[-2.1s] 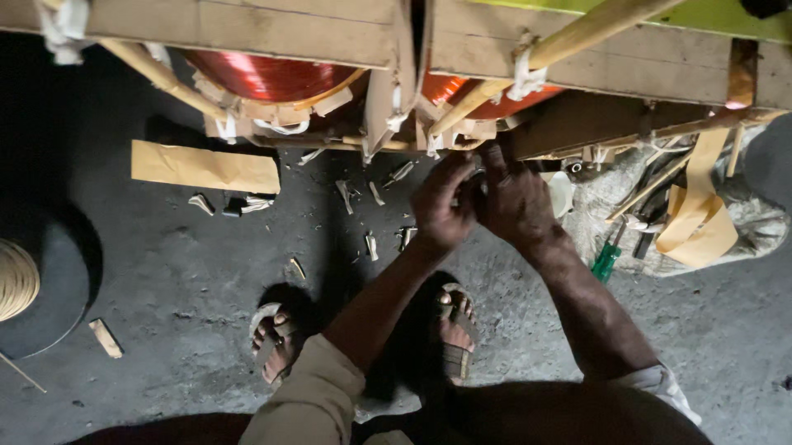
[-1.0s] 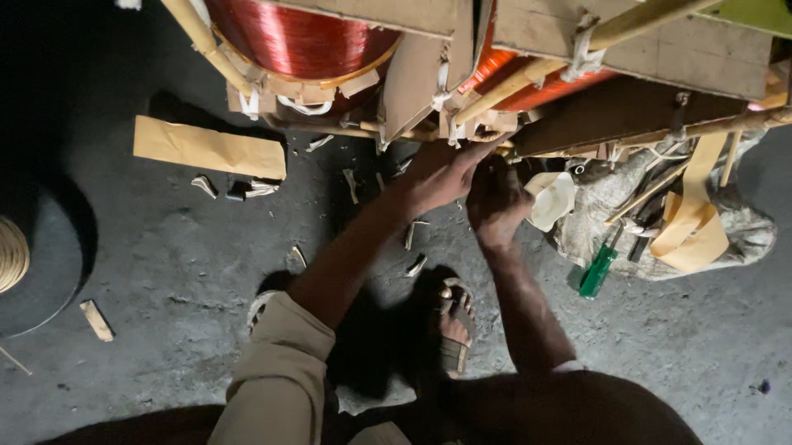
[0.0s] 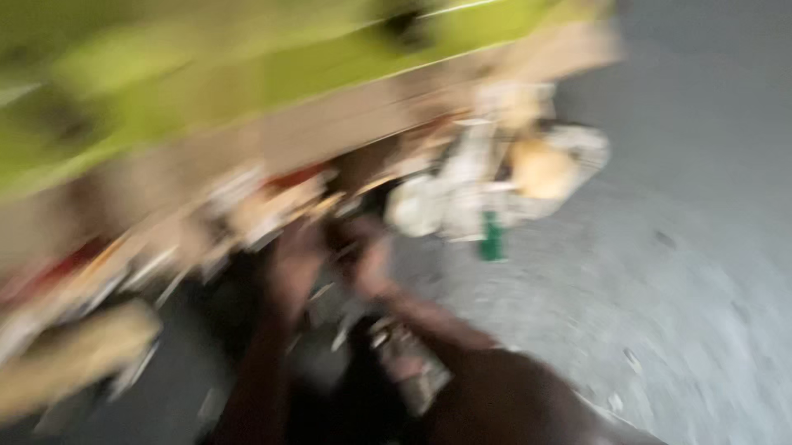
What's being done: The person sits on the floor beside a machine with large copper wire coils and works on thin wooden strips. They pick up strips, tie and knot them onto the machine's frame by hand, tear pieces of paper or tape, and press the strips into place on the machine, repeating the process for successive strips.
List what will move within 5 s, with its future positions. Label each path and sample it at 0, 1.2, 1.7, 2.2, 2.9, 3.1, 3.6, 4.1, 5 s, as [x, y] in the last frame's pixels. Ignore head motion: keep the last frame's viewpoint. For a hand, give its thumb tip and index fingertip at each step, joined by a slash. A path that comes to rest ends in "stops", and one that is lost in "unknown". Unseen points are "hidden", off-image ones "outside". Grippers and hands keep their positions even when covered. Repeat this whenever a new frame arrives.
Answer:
left hand: [323, 231]/[316, 205] [309, 227]/[296, 212] [306, 236]/[276, 230] [324, 231]/[282, 215] [307, 217]/[283, 211] [298, 227]/[272, 208] [295, 226]/[267, 206] [288, 231]/[267, 204] [295, 229]/[279, 201]
right hand: [343, 245]/[337, 243] [317, 220]/[316, 198] [307, 216]/[310, 207] [311, 205]/[313, 194] [348, 225]/[329, 218] [335, 231]/[314, 216] [328, 231]/[312, 219] [326, 242]/[328, 220] [338, 229]/[324, 224]

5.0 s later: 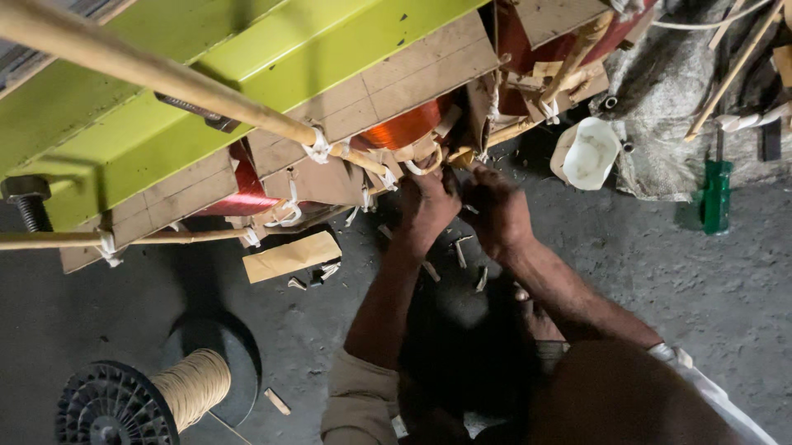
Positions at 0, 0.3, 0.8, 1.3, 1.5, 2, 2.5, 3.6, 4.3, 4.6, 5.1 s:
small narrow paper wrapping strip: [460, 156] [466, 150] [464, 149] [479, 149] [479, 156] [485, 158] [471, 161] hidden hidden hidden hidden
left hand: [448, 178]/[432, 151] [452, 178]/[435, 142] [438, 153]/[436, 136] [456, 176]/[434, 134] [458, 168]/[435, 133] [457, 172]/[449, 142] [456, 174]/[451, 151] [436, 167]/[425, 162] [454, 173]/[448, 147] [455, 166]/[446, 153] [443, 176]/[438, 154]
right hand: [485, 179]/[472, 174] [473, 168]/[458, 155] [467, 165]/[455, 147] [472, 156]/[459, 149] [474, 162]/[458, 150] [479, 164]/[478, 165] [473, 170]/[464, 173] [456, 156]/[445, 163] [475, 183]/[461, 178] [470, 193]/[460, 197] [460, 170]/[443, 161]

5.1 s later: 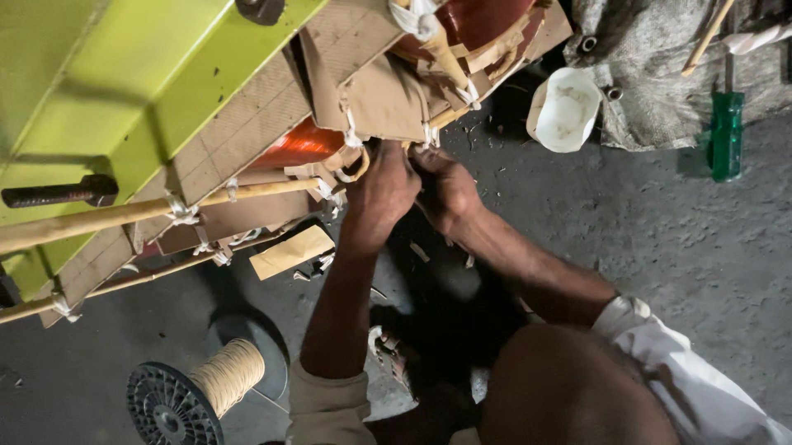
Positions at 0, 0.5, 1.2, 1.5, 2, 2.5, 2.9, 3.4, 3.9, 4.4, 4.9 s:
left hand: [405, 158]/[397, 136] [401, 170]/[400, 159] [427, 135]/[425, 133] [430, 129]/[426, 126] [424, 127]/[416, 126] [428, 136]/[400, 130] [426, 167]/[408, 136] [420, 166]/[407, 140] [411, 164]/[407, 134] [400, 165]/[406, 133] [449, 143]/[410, 131]
right hand: [419, 151]/[402, 144] [429, 158]/[421, 156] [568, 158]/[579, 121] [571, 145]/[575, 133] [564, 142]/[573, 127] [564, 142]/[578, 131] [463, 175]/[423, 143] [451, 181]/[408, 155] [452, 182]/[418, 145] [448, 147]/[421, 119] [428, 134]/[404, 117]

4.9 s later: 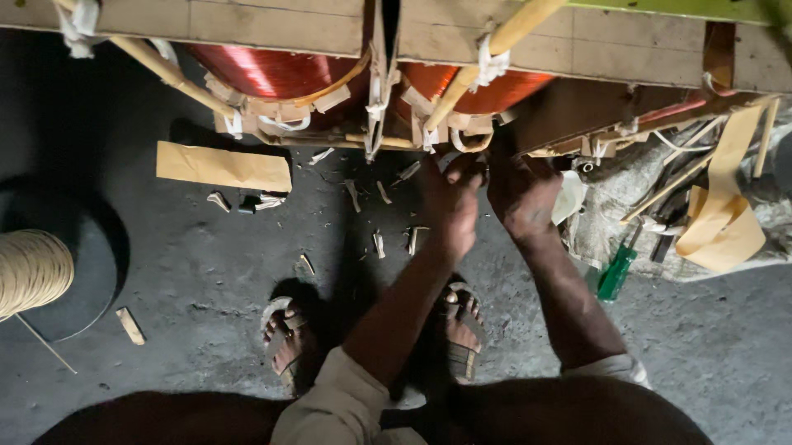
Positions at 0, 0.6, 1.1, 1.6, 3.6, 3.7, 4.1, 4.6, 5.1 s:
wide tan paper strip: [224, 167] [224, 167] [224, 167] [224, 167] [224, 167] [224, 167] [224, 167] [229, 169] [324, 246]
left hand: [480, 175]/[449, 142] [475, 148]/[449, 140] [483, 148]/[450, 136] [475, 133]/[457, 120] [435, 142]/[476, 138] [451, 191]/[458, 148] [396, 205]/[419, 154] [237, 203]/[239, 162] [324, 274]/[319, 225]
right hand: [493, 159]/[492, 133] [500, 201]/[505, 167] [485, 186]/[490, 147] [485, 186]/[495, 144] [407, 295]/[405, 260] [400, 298]/[400, 264] [401, 315]/[397, 285] [391, 321]/[381, 291] [392, 291]/[400, 236]

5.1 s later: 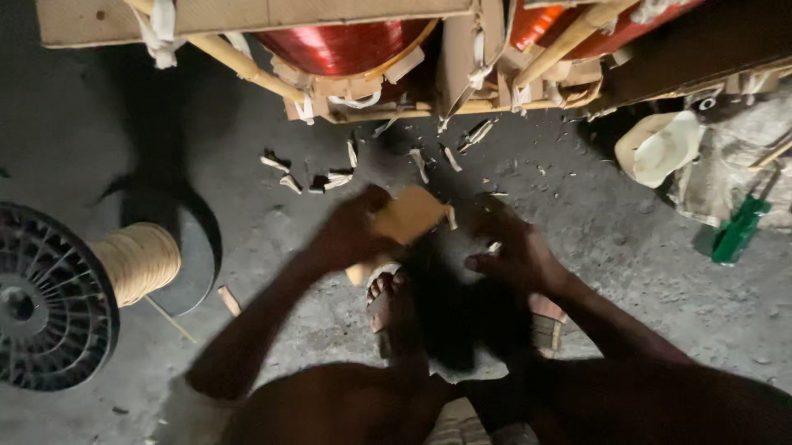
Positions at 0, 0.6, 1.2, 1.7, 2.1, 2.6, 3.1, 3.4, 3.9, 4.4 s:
wide tan paper strip: [398, 222] [462, 219] [473, 209] [475, 212] [476, 202] [321, 168] [285, 178] stops
torn tan paper strip: hidden hidden hidden hidden hidden [506, 150] [452, 232] [459, 263] [459, 242] [460, 255]
left hand: [398, 249]/[388, 199] [404, 251]/[396, 231] [449, 212]/[447, 201] [447, 213]/[441, 203] [434, 198]/[420, 199] [325, 140]/[319, 153] [367, 178]/[355, 128] [416, 266]/[423, 232] [392, 232]/[399, 226] [368, 251]/[383, 246]
right hand: [471, 264]/[477, 204] [550, 179]/[548, 168] [581, 176]/[584, 192] [554, 189]/[554, 177] [573, 176]/[566, 171] [567, 156]/[567, 156] [529, 232]/[526, 224] [513, 263]/[514, 259] [534, 252]/[528, 235] [545, 264]/[542, 259]

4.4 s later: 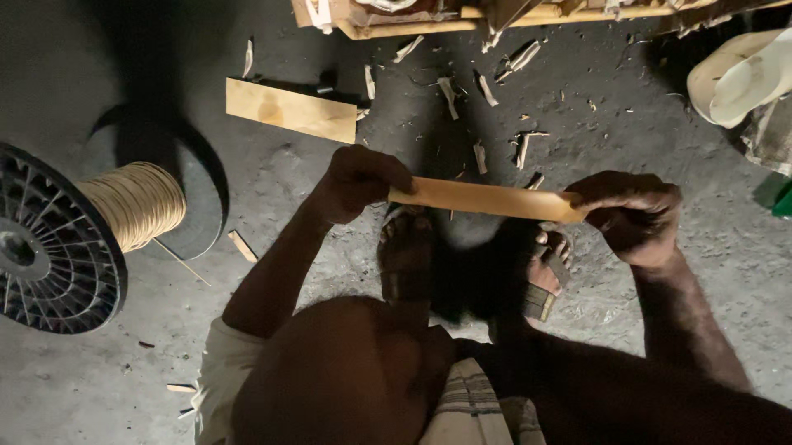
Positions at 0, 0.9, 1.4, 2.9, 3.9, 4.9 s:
torn tan paper strip: [488, 199] [386, 245] [504, 252] [549, 212] [405, 180] [445, 206]
left hand: [385, 193]/[402, 188] [311, 239]/[313, 235] [345, 325]/[387, 278] [518, 194]/[520, 163] [411, 141]/[412, 135] [440, 181]/[456, 172]
right hand: [584, 210]/[583, 205] [480, 264]/[485, 246] [592, 239]/[583, 218] [568, 195]/[584, 146] [705, 124]/[725, 116] [481, 165]/[486, 157]

